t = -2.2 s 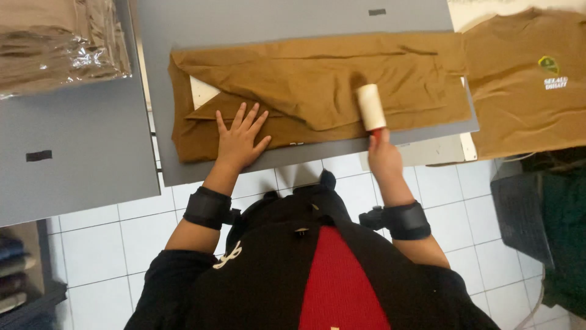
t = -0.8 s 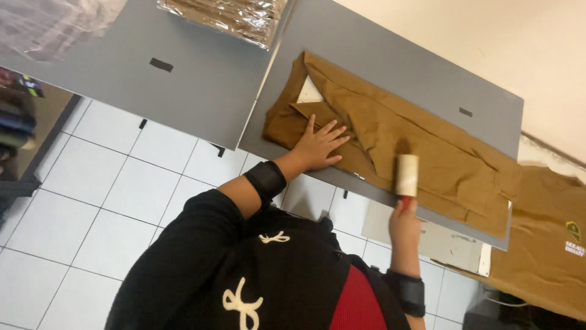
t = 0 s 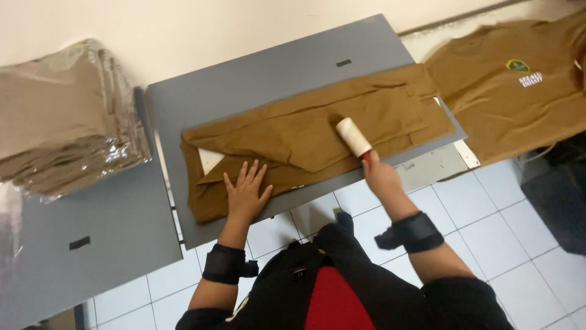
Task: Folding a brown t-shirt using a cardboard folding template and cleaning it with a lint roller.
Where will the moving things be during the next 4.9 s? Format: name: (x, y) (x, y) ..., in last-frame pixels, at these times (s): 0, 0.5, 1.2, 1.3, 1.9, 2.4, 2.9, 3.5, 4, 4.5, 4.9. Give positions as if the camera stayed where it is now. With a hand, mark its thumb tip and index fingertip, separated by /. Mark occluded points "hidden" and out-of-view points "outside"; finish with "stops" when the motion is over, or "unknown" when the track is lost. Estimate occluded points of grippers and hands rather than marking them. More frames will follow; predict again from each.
lint roller with red handle: (359, 147) (414, 116) (470, 91) (468, 84) (464, 57) (451, 57) (459, 49) stops
white cardboard folding template: (210, 160) (210, 160) (210, 160) (210, 160) (210, 160) (210, 160) (210, 160) (226, 170) (226, 169) (196, 179) (176, 217)
left hand: (271, 187)/(264, 165) (282, 191)/(274, 169) (274, 185)/(259, 162) (274, 187)/(259, 164) (282, 186)/(266, 166) (287, 194)/(270, 174) (281, 189)/(262, 171) (227, 178)/(216, 176) (226, 175)/(220, 179) (176, 188)/(168, 193) (130, 237)/(123, 247)
right hand: (365, 162)/(373, 154) (416, 134)/(425, 128) (467, 108)/(475, 106) (467, 102)/(473, 99) (466, 71)/(472, 66) (452, 48)/(454, 42) (462, 65)/(470, 55) (443, 137)/(443, 116) (437, 131)/(437, 114) stops

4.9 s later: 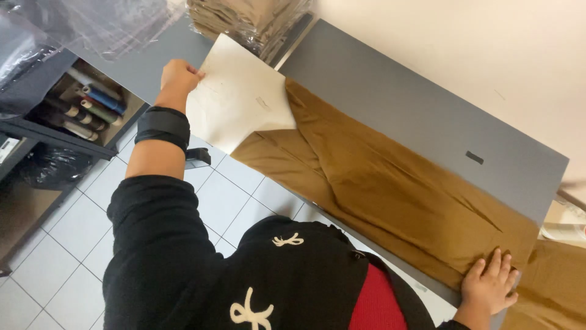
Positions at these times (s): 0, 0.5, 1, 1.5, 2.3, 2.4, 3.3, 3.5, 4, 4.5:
brown t-shirt with green logo: (385, 188) (385, 188) (385, 188) (385, 188) (385, 188) (385, 188) (411, 179) (406, 171) (397, 162) (391, 153)
white cardboard folding template: (240, 96) (206, 91) (227, 94) (197, 71) (167, 53) stops
left hand: (204, 75)/(195, 76) (111, 18)/(103, 18) (204, 87)/(194, 64) (173, 61)/(166, 38) (248, 132)/(250, 108) (277, 157)/(279, 131) (384, 208)/(391, 177) (386, 199)/(387, 171) (383, 179)/(387, 150) (386, 175)/(391, 146)

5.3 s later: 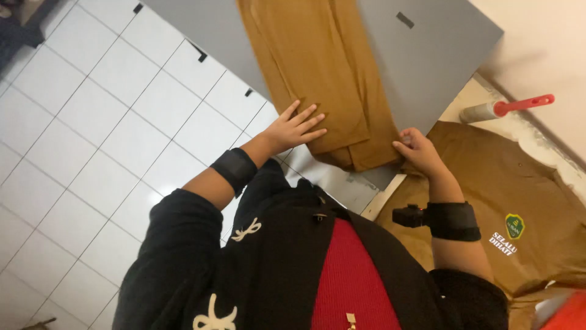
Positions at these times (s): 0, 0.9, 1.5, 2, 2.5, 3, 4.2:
brown t-shirt with green logo: (311, 55) (318, 62) (329, 34) (331, 32) (340, 43) (348, 58) (370, 104)
left hand: (303, 134)/(324, 128) (307, 168)/(333, 156) (308, 80)/(306, 68) (312, 88)/(304, 71) (313, 139)/(298, 102) (321, 159)/(333, 137) (323, 56)/(320, 50)
right hand: (396, 144)/(400, 137) (419, 137)/(409, 131) (386, 51)/(387, 61) (401, 75)/(409, 70) (402, 116)/(397, 100) (396, 153)/(393, 123) (420, 66)/(427, 53)

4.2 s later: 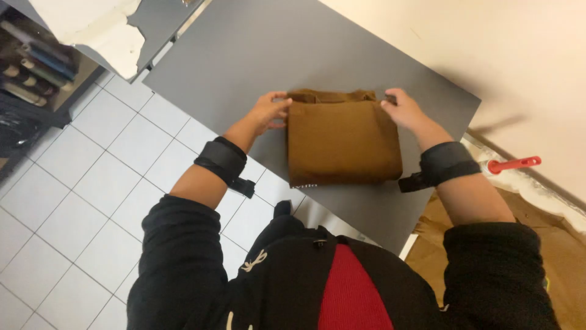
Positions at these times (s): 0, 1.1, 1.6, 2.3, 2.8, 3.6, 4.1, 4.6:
brown t-shirt with green logo: (343, 139) (339, 136) (351, 154) (374, 146) (357, 130) (348, 133) (358, 141) (331, 152)
left hand: (291, 102)/(290, 98) (303, 142)/(284, 115) (314, 184)/(294, 156) (288, 179)/(272, 155) (246, 152)/(245, 133) (300, 153)/(297, 148) (295, 132)/(292, 129) (314, 187)/(350, 184)
right hand: (383, 102)/(388, 91) (337, 167)/(342, 134) (353, 212)/(355, 171) (388, 154)/(386, 134) (384, 166)/(378, 158) (359, 193)/(377, 179) (432, 228)/(455, 216) (485, 161)/(490, 157)

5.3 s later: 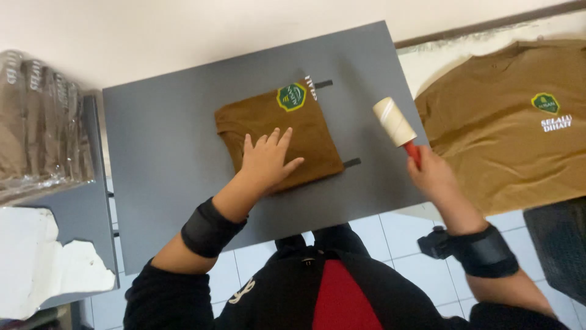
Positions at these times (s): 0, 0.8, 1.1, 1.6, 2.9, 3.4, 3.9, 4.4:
brown t-shirt with green logo: (279, 139) (268, 142) (259, 155) stops
lint roller with red handle: (401, 134) (305, 180) (297, 191) (320, 176) (318, 172) (331, 171) (292, 184) (270, 189)
left hand: (299, 161)/(287, 130) (249, 212)/(255, 195) (246, 225)/(252, 215) (249, 224)/(253, 212) (244, 221)/(245, 216) (243, 220)/(244, 216) (243, 221)/(244, 214) (247, 218)/(250, 212)
right hand: (410, 159)/(421, 155) (317, 201)/(328, 194) (315, 207)/(324, 201) (330, 192)/(343, 183) (327, 189)/(340, 185) (336, 188)/(350, 187) (305, 198)/(318, 192) (291, 201)/(302, 193)

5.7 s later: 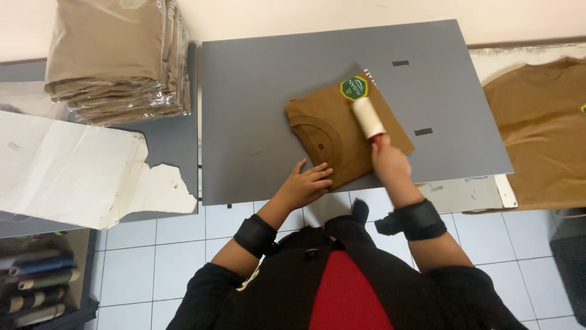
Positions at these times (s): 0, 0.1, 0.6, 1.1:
lint roller with red handle: (373, 128) (389, 122) (373, 118) (337, 127)
right hand: (375, 146)/(385, 145) (386, 140)/(396, 139) (376, 134)/(387, 132) (344, 142)/(353, 136)

